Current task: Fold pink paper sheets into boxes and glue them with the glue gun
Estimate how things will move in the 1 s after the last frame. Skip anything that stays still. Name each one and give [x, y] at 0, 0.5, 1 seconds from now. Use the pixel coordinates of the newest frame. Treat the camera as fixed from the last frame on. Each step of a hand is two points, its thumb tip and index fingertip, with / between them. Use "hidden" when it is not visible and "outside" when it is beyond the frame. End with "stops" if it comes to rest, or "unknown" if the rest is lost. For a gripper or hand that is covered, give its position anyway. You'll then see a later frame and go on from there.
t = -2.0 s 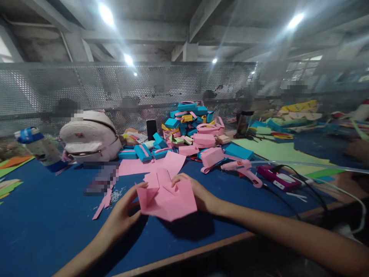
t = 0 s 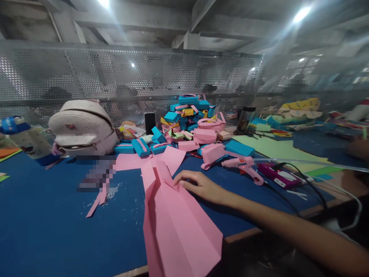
right hand: [181, 182]/[175, 186] [184, 184]/[183, 178] [180, 184]/[180, 183]

